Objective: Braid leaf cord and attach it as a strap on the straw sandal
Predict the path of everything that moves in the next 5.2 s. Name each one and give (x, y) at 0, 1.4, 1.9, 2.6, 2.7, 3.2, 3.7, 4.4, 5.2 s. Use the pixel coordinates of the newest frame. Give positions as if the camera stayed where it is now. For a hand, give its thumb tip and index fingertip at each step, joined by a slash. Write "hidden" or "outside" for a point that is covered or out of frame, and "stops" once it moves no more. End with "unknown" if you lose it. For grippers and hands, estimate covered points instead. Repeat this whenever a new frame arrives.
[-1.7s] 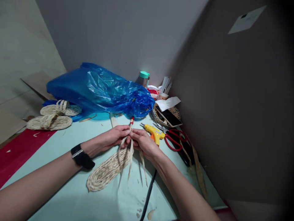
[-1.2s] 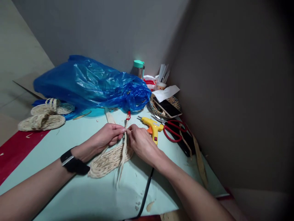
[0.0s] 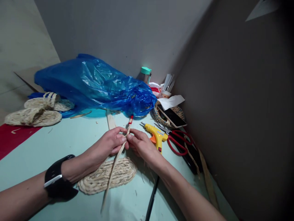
left hand: (130, 136)/(131, 135) (130, 139)/(125, 141) (128, 142)/(125, 149) (131, 145)/(129, 149) (130, 143)/(129, 149) (123, 159)/(130, 158) (130, 136)/(128, 139) (128, 147)/(121, 150) (128, 144)/(124, 148)
right hand: (127, 136)/(126, 142) (130, 139)/(129, 148) (128, 152)/(123, 147) (128, 138)/(130, 150) (128, 138)/(131, 150) (128, 138)/(122, 144) (127, 139)/(128, 148) (130, 151)/(127, 150) (126, 140)/(129, 149)

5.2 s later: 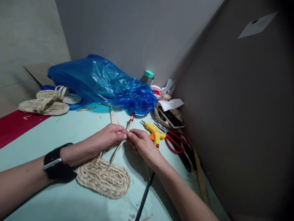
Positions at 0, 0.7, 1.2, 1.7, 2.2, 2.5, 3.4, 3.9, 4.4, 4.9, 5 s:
left hand: (129, 136)/(124, 140) (129, 137)/(122, 148) (128, 137)/(125, 140) (126, 141)/(117, 146) (124, 138)/(119, 145) (124, 140)/(117, 148) (128, 133)/(126, 136) (126, 140)/(124, 144) (128, 141)/(121, 148) (128, 140)/(126, 145) (129, 141)/(127, 144)
right hand: (127, 133)/(129, 142) (127, 133)/(127, 138) (127, 140)/(127, 147) (125, 149)/(123, 148) (126, 134)/(124, 140) (124, 136)/(128, 146) (124, 134)/(125, 142) (125, 142)/(125, 152) (124, 153)/(120, 153) (128, 135)/(127, 141) (125, 138)/(127, 148)

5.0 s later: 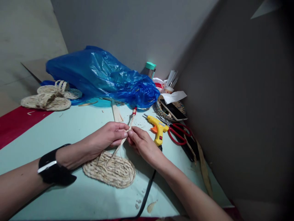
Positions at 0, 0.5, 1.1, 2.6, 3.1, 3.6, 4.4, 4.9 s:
left hand: (133, 134)/(131, 137) (128, 136)/(123, 147) (129, 127)/(128, 131) (130, 136)/(124, 143) (132, 135)/(129, 141) (127, 151)/(124, 160) (130, 137)/(128, 139) (128, 141)/(120, 145)
right hand: (128, 131)/(131, 141) (130, 133)/(131, 145) (129, 131)/(127, 135) (129, 150)/(123, 147) (131, 131)/(130, 142) (128, 135)/(123, 141) (128, 139)/(126, 148) (128, 145)/(129, 151)

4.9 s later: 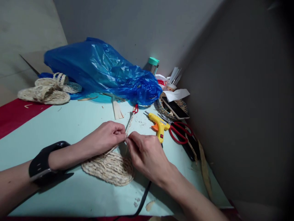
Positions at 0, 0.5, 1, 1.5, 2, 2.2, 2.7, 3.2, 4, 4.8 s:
braided leaf cord: (127, 129) (129, 128) (131, 129) (131, 129) (135, 126) (129, 129) (129, 130) (131, 126) (129, 127) (128, 130)
left hand: (128, 138)/(120, 142) (131, 135)/(127, 139) (131, 138)/(129, 143) (128, 142)/(120, 153) (130, 140)/(114, 150) (131, 130)/(129, 135) (130, 136)/(130, 137) (133, 136)/(127, 146) (135, 136)/(131, 138) (123, 154)/(125, 164)
right hand: (128, 142)/(128, 148) (124, 144)/(129, 153) (129, 130)/(131, 131) (126, 134)/(124, 146) (130, 129)/(125, 132) (126, 134)/(127, 143) (132, 143)/(126, 144) (124, 152)/(123, 154) (127, 131)/(126, 141) (127, 134)/(128, 141)

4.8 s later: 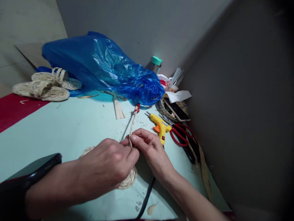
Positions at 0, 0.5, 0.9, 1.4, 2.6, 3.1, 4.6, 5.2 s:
braided leaf cord: (131, 131) (133, 131) (132, 132) (132, 130) (132, 130) (131, 126) (142, 117) (139, 119)
left hand: (126, 156)/(127, 166) (137, 133)/(133, 138) (134, 139)/(130, 144) (132, 142)/(130, 146) (132, 137)/(127, 140) (127, 150)/(129, 157) (148, 104)/(148, 104) (144, 103)/(143, 103)
right hand: (130, 136)/(131, 143) (131, 135)/(133, 142) (133, 141)/(134, 149) (128, 153)/(126, 161) (131, 137)/(134, 148) (130, 136)/(123, 137) (141, 128)/(139, 134) (140, 128)/(139, 137)

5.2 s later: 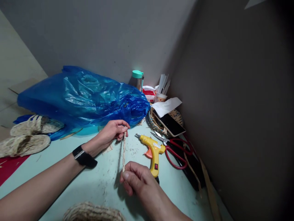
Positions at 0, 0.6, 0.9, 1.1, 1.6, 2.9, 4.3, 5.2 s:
braided leaf cord: (124, 153) (127, 149) (124, 154) (126, 151) (130, 145) (120, 160) (107, 161) (99, 173)
left hand: (129, 128)/(129, 128) (128, 125)/(128, 127) (131, 127)/(131, 129) (131, 130)/(130, 135) (123, 134)/(126, 137) (129, 139)/(130, 135) (113, 171)/(111, 175) (95, 141)/(89, 152)
right hand: (123, 171)/(122, 183) (127, 165)/(126, 177) (124, 170)/(124, 184) (127, 166)/(128, 179) (133, 159)/(133, 171) (119, 188)/(125, 202) (110, 202)/(115, 213) (108, 212)/outside

